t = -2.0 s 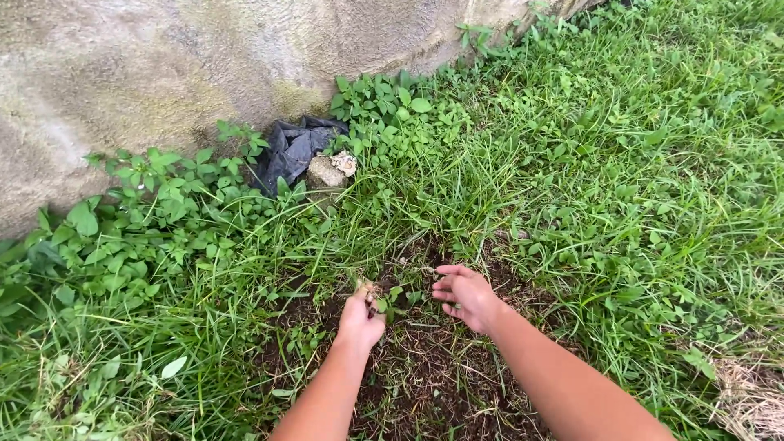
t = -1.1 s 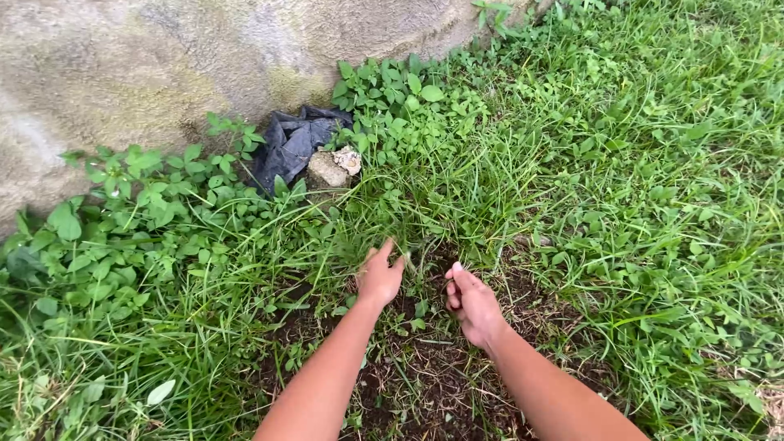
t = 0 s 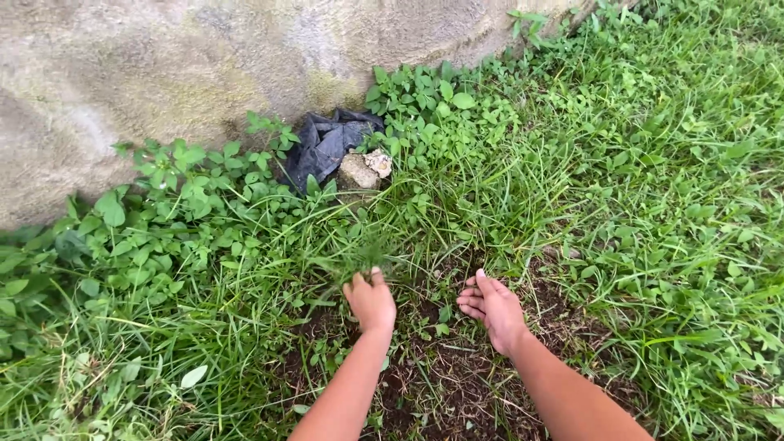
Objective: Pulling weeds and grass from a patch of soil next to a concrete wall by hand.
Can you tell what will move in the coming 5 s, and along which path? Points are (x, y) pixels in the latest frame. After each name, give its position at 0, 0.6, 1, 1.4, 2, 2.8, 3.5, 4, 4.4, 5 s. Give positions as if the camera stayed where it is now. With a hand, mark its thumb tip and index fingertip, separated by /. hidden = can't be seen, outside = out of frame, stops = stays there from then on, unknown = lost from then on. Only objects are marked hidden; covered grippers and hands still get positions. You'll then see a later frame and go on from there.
clump of grass with soil-covered roots: (365, 256) (368, 243) (381, 259) (357, 263) (382, 201) (399, 209) (404, 195) (397, 198) (365, 223) (106, 419)
left hand: (373, 269)/(359, 275) (375, 256)/(379, 263) (386, 285)/(391, 283) (356, 283)/(361, 286) (388, 218)/(380, 212) (390, 223)/(395, 235) (420, 205)/(398, 188) (396, 210)/(388, 214) (364, 234)/(377, 245) (171, 331)/(181, 357)
right hand: (480, 273)/(469, 284) (482, 272)/(469, 283) (481, 272)/(468, 284) (481, 272)/(467, 283) (484, 272)/(471, 284) (483, 272)/(470, 285) (480, 273)/(467, 286) (480, 273)/(466, 285) (477, 277)/(465, 289) (236, 356)/(240, 366)

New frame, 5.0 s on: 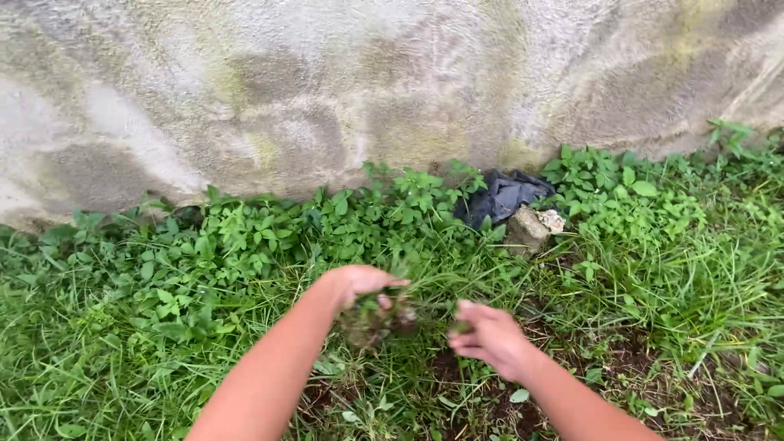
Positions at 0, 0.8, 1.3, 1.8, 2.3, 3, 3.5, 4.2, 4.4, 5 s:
clump of grass with soil-covered roots: (377, 314) (341, 314) hidden hidden hidden hidden hidden hidden hidden hidden
tuft of long green grass: hidden hidden (603, 298) (603, 298) (604, 297) (583, 292) (566, 346) (597, 299) (602, 303) (575, 301)
left hand: (407, 278)/(402, 300) (515, 293)/(514, 290) (600, 322)/(604, 321) (640, 319)/(631, 299) (663, 317)/(626, 294) (622, 304)/(626, 313) (607, 350)/(617, 366) (635, 314)/(622, 301) (626, 316)/(614, 300) (588, 303)/(596, 315)
right hand: (461, 304)/(453, 315) (618, 367)/(604, 361) (667, 357)/(657, 351) (665, 323)/(655, 325) (695, 324)/(679, 332) (702, 327)/(684, 334) (671, 325)/(672, 328) (672, 322)/(664, 324) (655, 317)/(645, 305) (660, 318)/(643, 321)

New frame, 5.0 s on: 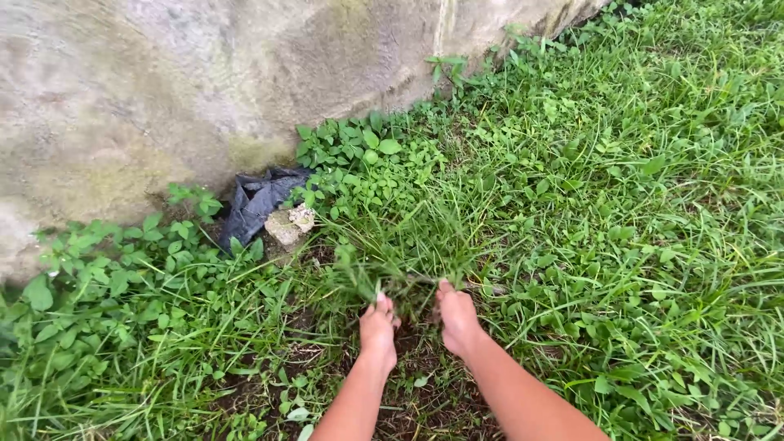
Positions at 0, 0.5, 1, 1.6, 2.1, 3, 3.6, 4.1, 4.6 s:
forked wooden stick: hidden hidden (461, 294) (461, 294) (461, 294) (298, 334) outside outside outside
tuft of long green grass: (394, 282) (324, 330) (61, 436) hidden hidden hidden hidden hidden hidden
left hand: (378, 298)/(393, 304) (295, 364)/(320, 356) outside (370, 379)/(371, 363) (406, 368)/(413, 361) (298, 379)/(285, 331) outside (349, 429)/(335, 423) (303, 409)/(319, 398)
right hand: (443, 285)/(432, 295) (307, 356)/(306, 381) outside/(37, 428) (504, 334)/(494, 319) (488, 314)/(486, 279) (330, 361)/(325, 334) (160, 403)/(126, 397) (386, 414)/(372, 402) (374, 408)/(370, 397)

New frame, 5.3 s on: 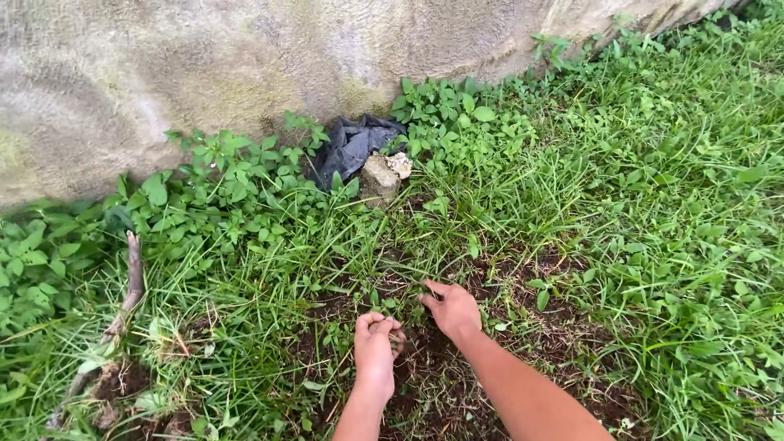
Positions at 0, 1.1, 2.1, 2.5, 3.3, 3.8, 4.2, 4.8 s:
handful of thin grass blades: (392, 333) (359, 287) (490, 291) (512, 292) (564, 354) (527, 307) (524, 303) (521, 304)
handful of small leafy weeds: hidden hidden hidden (546, 273) (605, 352) (586, 344) (606, 346) (614, 342)
left hand: (390, 320)/(384, 319) (351, 296)/(369, 311) (500, 304)/(492, 303) (522, 307)/(516, 309) (578, 370)/(575, 340) (533, 309)/(541, 324) (527, 307)/(533, 316) (516, 302)/(530, 313)
right hand: (421, 297)/(425, 282) (455, 268)/(450, 284) (547, 295)/(531, 295) (555, 284)/(558, 281) (608, 349)/(597, 349) (577, 352)/(578, 335) (598, 345)/(597, 345) (611, 345)/(597, 346)

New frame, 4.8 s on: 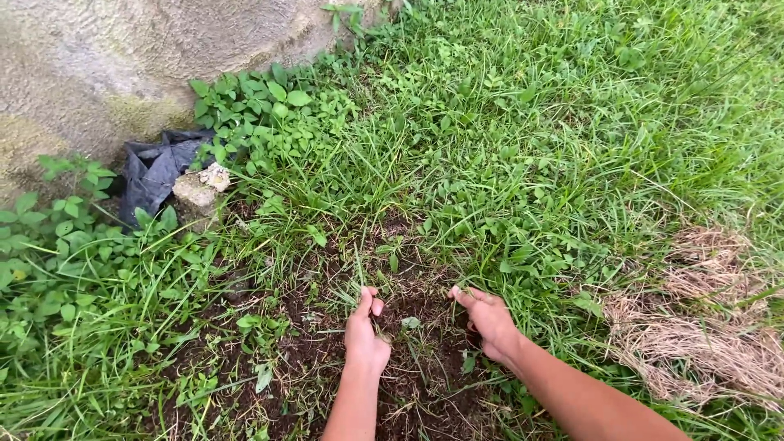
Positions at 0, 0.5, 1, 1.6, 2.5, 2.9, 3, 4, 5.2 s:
handful of thin grass blades: (359, 290) (361, 292) (362, 292) (361, 293) (363, 291) (365, 291) (364, 292) (336, 315) hidden
handful of small leafy weeds: (458, 289) (447, 257) (454, 253) (450, 250) (438, 244) (420, 263) (425, 255) (368, 315) hidden
left hand: (360, 288)/(375, 294) (367, 289)/(383, 297) (368, 288)/(387, 295) (370, 290)/(387, 298) (371, 289)/(387, 299) (376, 289)/(390, 297) (374, 290)/(388, 297) (330, 309)/(353, 305) (175, 372)/(193, 344)
right hand: (456, 293)/(447, 298) (436, 266)/(441, 269) (442, 263)/(451, 280) (447, 267)/(440, 272) (440, 241)/(437, 264) (415, 279)/(410, 297) (405, 268)/(420, 274) (362, 327)/(368, 348) (371, 296)/(359, 283)

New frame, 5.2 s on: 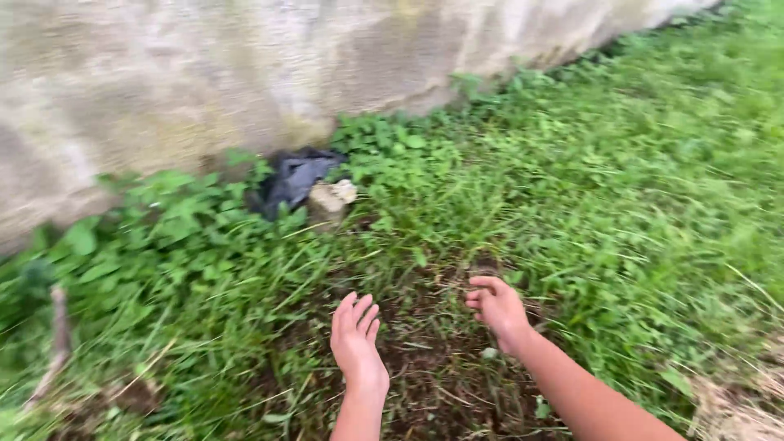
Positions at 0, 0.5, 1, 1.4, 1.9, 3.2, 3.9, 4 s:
bunch of long grass with broad leaves: hidden (462, 224) (478, 230) (476, 228) (458, 226) (481, 217) (462, 265) (454, 279)
small bunch of grass stems: hidden hidden (521, 238) (521, 233) (524, 228) (533, 230) (516, 217) (512, 220)
left hand: (346, 307)/(352, 293) (469, 286)/(476, 280) (497, 252)/(479, 249) (480, 240)/(471, 244) (453, 239)/(461, 241) (490, 232)/(484, 236) (456, 282)/(466, 278) (456, 294)/(461, 291)
right hand: (481, 293)/(471, 282) (510, 276)/(512, 263) (514, 243)/(509, 255) (517, 242)/(513, 254) (521, 235)/(514, 246) (518, 230)/(518, 234) (511, 230)/(504, 243) (509, 235)/(507, 244)

